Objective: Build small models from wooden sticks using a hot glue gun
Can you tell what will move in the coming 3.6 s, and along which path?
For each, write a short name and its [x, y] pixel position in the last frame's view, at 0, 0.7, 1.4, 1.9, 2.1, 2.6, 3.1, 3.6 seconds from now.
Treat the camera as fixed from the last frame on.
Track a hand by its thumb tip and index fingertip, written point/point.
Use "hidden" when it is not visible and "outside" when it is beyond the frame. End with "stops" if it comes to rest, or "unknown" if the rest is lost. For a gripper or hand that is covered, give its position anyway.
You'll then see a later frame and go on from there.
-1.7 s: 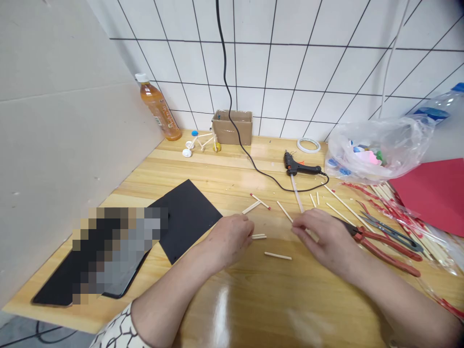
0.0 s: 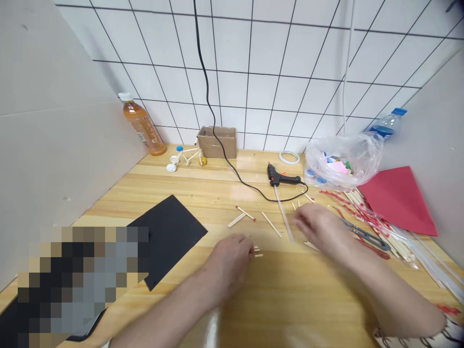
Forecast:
short wooden stick: [256, 256] [259, 285] [262, 258] stops
thin wooden stick: [316, 219] [316, 219] [316, 218] [323, 205] [321, 207] [323, 227] [320, 244] hidden
left hand: [247, 256]/[251, 260] [243, 293]/[245, 293] [252, 260]/[255, 266] stops
right hand: [295, 221]/[297, 225] [337, 214]/[339, 220] [319, 222]/[323, 225] [321, 202]/[327, 209] [317, 207]/[323, 210] [329, 233]/[331, 236] [329, 248]/[329, 254] [333, 259]/[331, 267]

